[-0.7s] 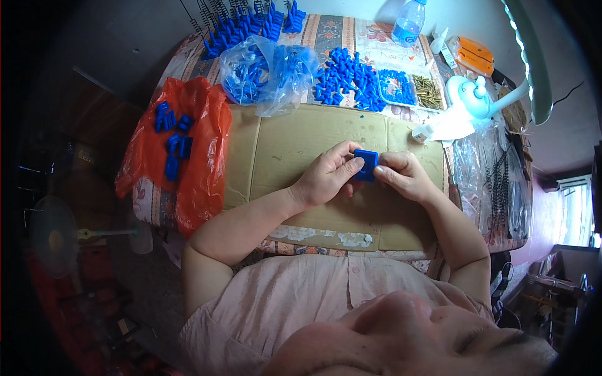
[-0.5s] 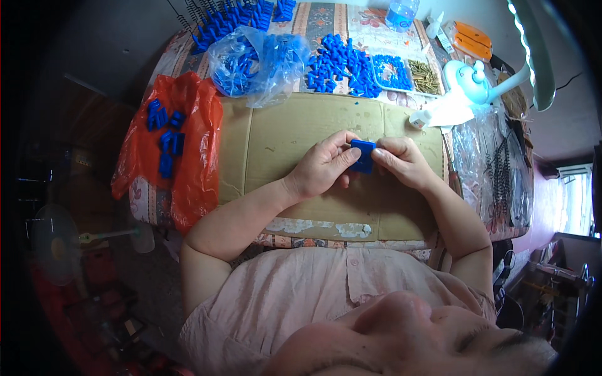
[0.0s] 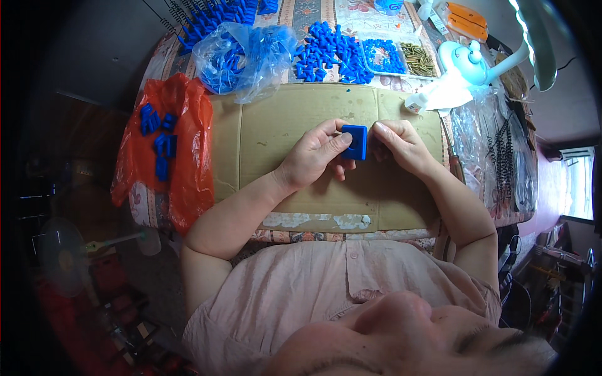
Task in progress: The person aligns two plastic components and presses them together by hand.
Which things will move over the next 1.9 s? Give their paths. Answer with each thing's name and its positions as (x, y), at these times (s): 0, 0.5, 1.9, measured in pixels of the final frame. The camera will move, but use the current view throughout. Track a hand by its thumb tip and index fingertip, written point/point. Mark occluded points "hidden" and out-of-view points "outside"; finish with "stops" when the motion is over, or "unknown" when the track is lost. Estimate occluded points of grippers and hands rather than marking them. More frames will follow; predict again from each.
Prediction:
left hand: (349, 135)/(357, 135) (349, 138)/(356, 134) (353, 150)/(355, 147)

